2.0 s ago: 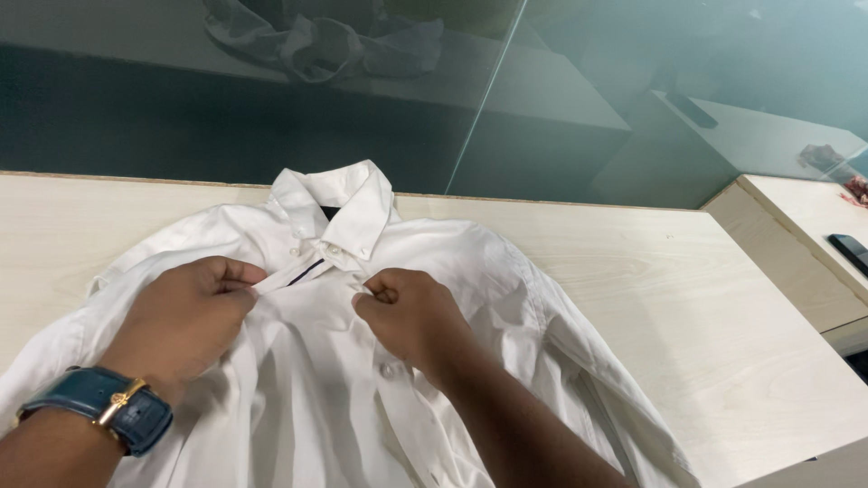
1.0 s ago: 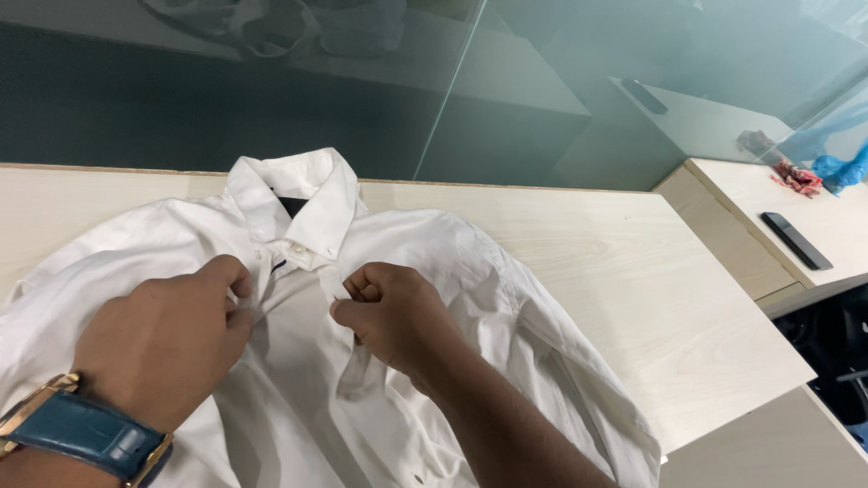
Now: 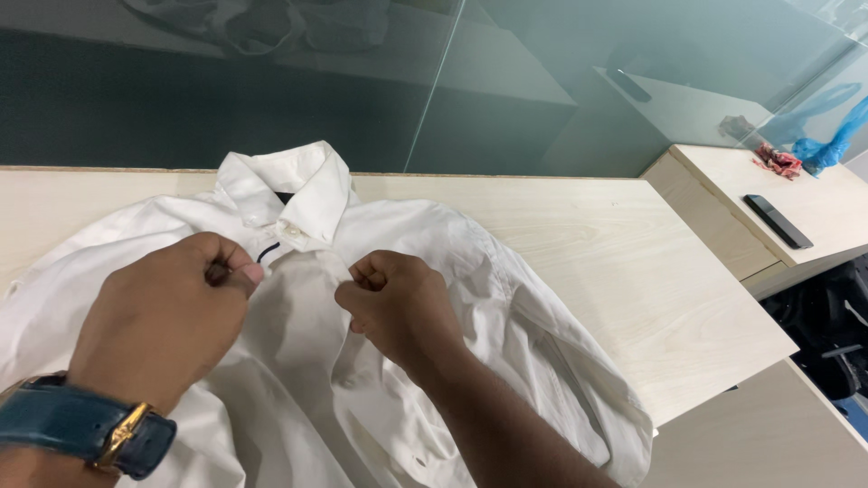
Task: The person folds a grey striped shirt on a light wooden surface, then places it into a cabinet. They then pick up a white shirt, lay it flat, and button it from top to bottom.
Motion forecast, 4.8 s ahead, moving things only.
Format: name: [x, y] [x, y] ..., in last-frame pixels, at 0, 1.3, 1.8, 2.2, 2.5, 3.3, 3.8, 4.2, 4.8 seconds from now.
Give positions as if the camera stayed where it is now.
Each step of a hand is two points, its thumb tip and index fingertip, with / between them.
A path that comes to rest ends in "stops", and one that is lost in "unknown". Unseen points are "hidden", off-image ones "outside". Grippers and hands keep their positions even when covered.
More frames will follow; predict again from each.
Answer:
white button-up shirt: [296, 380] [300, 386] [315, 381] [314, 379] [315, 379] [307, 383] [309, 388] [297, 386] [301, 383]
left hand: [238, 283]/[243, 292] [313, 297]/[294, 301] [298, 297]/[292, 301] [287, 298]/[240, 279] [292, 282]/[272, 285] [227, 373]/[182, 365] [167, 341]/[176, 364] [141, 355]/[117, 373] [156, 356]/[126, 361]
right hand: [341, 297]/[350, 300] [315, 318]/[304, 312] [316, 312]/[303, 302] [308, 289]/[301, 300] [316, 283]/[306, 292] [318, 382]/[344, 357] [349, 338]/[340, 354] [354, 363]/[342, 366] [364, 361]/[364, 368]

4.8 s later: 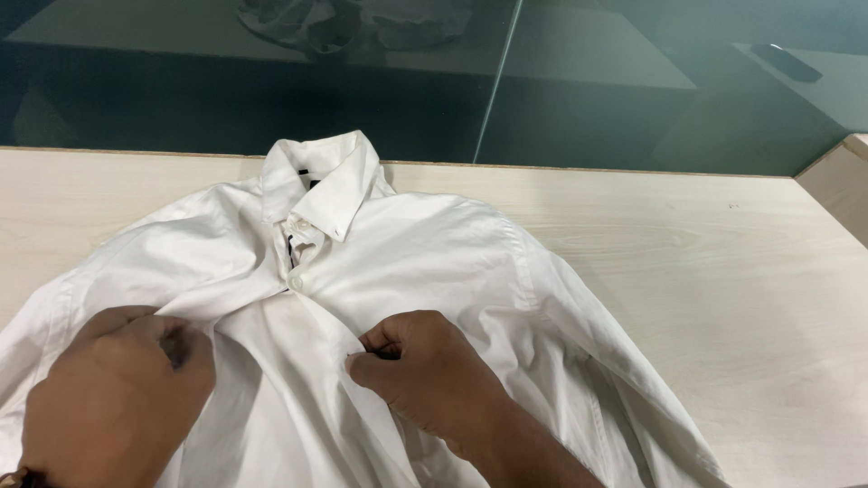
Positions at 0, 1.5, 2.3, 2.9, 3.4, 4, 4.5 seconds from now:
white button-up shirt: [305, 382] [322, 360] [332, 356] [331, 359] [329, 364] stops
left hand: [189, 341]/[171, 343] [302, 358]/[297, 365] [321, 352]/[313, 386] [309, 363]/[310, 378] [320, 378]/[307, 376] [321, 377]/[311, 363] [281, 448]/[281, 396]
right hand: [354, 367]/[361, 375] [334, 353]/[336, 360] [344, 372]/[336, 372] [342, 367]/[337, 371] [353, 368]/[349, 372] [352, 365]/[346, 376] [310, 451]/[373, 406]

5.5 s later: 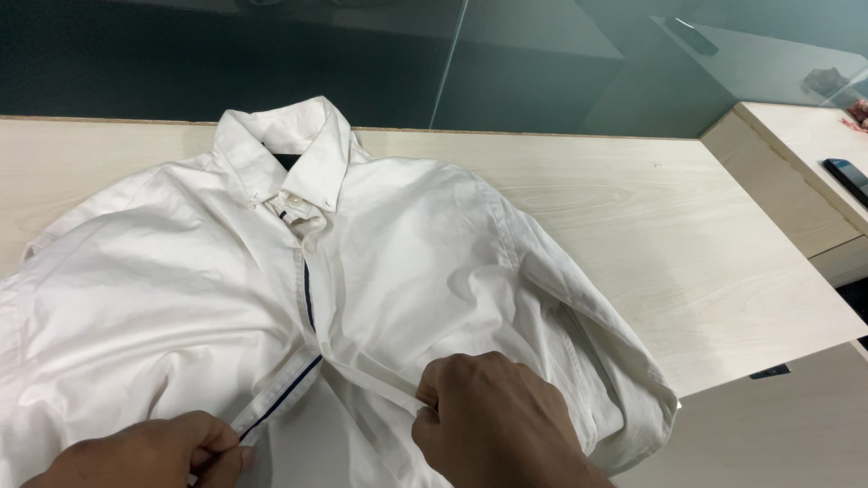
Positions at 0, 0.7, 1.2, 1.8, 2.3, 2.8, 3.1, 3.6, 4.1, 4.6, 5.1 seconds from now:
white button-up shirt: [323, 346] [305, 360] [304, 358] [307, 363] [307, 366] [295, 373] [298, 370] [296, 371] [303, 360] [310, 347] [303, 316]
left hand: [234, 464]/[209, 461] [276, 462]/[280, 450] [274, 453]/[277, 438] [293, 463]/[280, 457] [283, 469]/[278, 454] [272, 470]/[271, 460] [278, 469]/[272, 467] [285, 483]/[260, 473] [276, 463]/[237, 412] [276, 439]/[217, 359] [263, 379]/[213, 315]
right hand: [430, 423]/[439, 424] [288, 469]/[302, 475] [289, 480]/[304, 468] outside/[302, 472] outside/[296, 476] outside/[293, 484] outside/[291, 487] [291, 487]/outside [319, 439]/[349, 422] [342, 422]/[385, 331] [342, 349]/[375, 273]

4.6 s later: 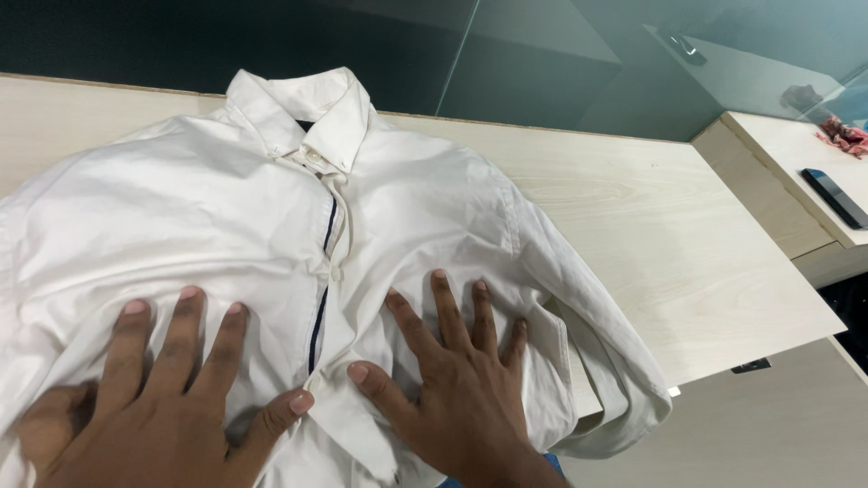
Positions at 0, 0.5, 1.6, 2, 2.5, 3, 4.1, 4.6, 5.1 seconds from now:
white button-up shirt: [327, 305] [321, 274] [327, 300] [327, 309] [319, 312] [316, 318] [337, 322] [333, 317] [330, 317]
left hand: [290, 392]/[232, 312] [281, 331]/[232, 267] [230, 391]/[210, 372] [198, 374]/[163, 360] [197, 403]/[188, 391] [186, 428]/[166, 421] [293, 451]/[279, 431] [283, 442]/[277, 426] [307, 438]/[270, 433]
right hand: [359, 375]/[399, 295] [360, 307]/[391, 239] [398, 338]/[402, 341] [350, 380]/[393, 350] [387, 400]/[408, 408] [391, 425]/[419, 428] [320, 460]/[333, 474] [319, 446]/[320, 441] [322, 461]/[318, 433]

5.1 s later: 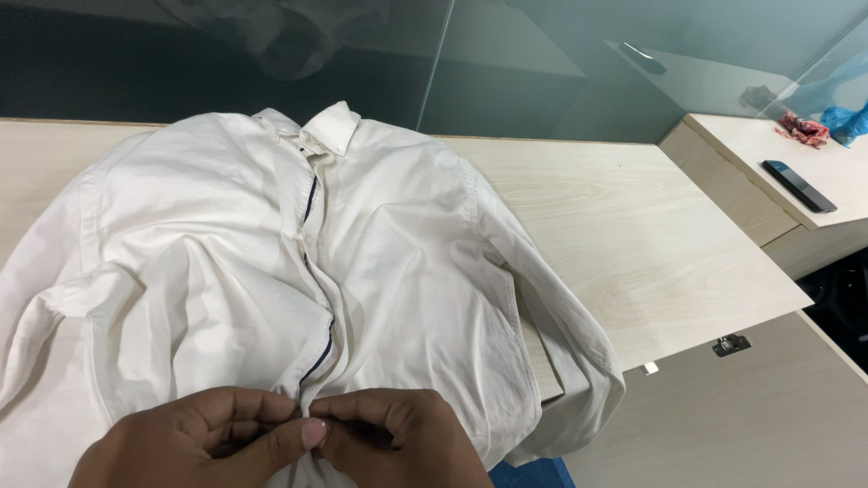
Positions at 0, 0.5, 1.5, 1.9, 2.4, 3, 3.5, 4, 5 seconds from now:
white button-up shirt: [325, 314] [327, 315] [328, 315] [322, 314] [314, 285] stops
left hand: [312, 423]/[278, 426] [306, 428]/[288, 433] [280, 426]/[239, 397] [264, 420]/[193, 358] [245, 359]/[186, 289] [235, 421]/[221, 396] [239, 446]/[227, 405] [208, 447]/[189, 442] [195, 458]/[171, 457]
right hand: [325, 437]/[322, 418] [319, 429]/[322, 419] [311, 421]/[324, 418] [328, 417]/[388, 329] [347, 351]/[388, 271] [341, 375]/[376, 330] [314, 447]/[351, 378] [363, 392]/[374, 378] [351, 408]/[372, 398]

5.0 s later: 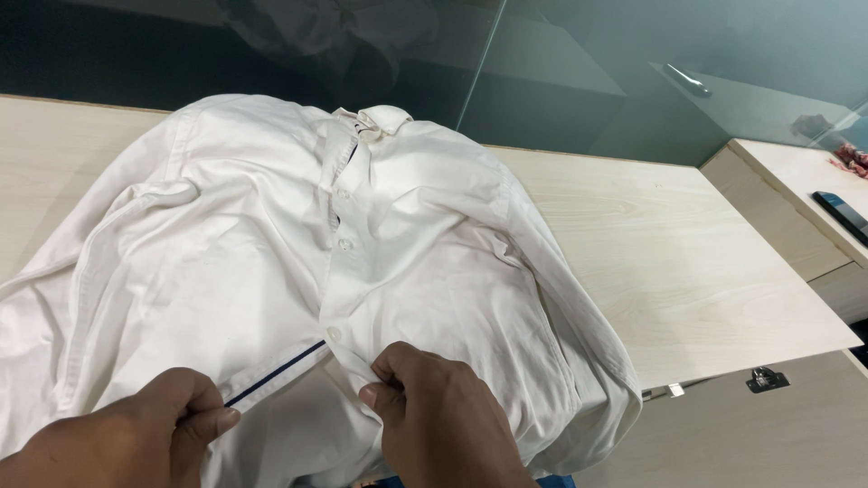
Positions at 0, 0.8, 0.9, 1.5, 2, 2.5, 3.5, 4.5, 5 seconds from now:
white button-up shirt: [339, 278] [341, 278] [342, 277] [347, 280] [353, 285] [361, 293] [357, 297] [341, 301] [344, 300]
left hand: [218, 424]/[196, 420] [237, 422]/[209, 416] [240, 424]/[210, 423] [252, 419]/[227, 421] [254, 418]/[225, 429] [262, 425]/[232, 420] [300, 419]/[291, 398] [298, 414]/[288, 405] [307, 417]/[293, 425]
right hand: [363, 388]/[384, 382] [375, 405]/[389, 404] [382, 397]/[395, 398] [389, 379]/[429, 361] [428, 394]/[441, 393] [438, 423]/[450, 425] [341, 421]/[334, 424] [334, 420]/[331, 419] [319, 441]/[323, 438]

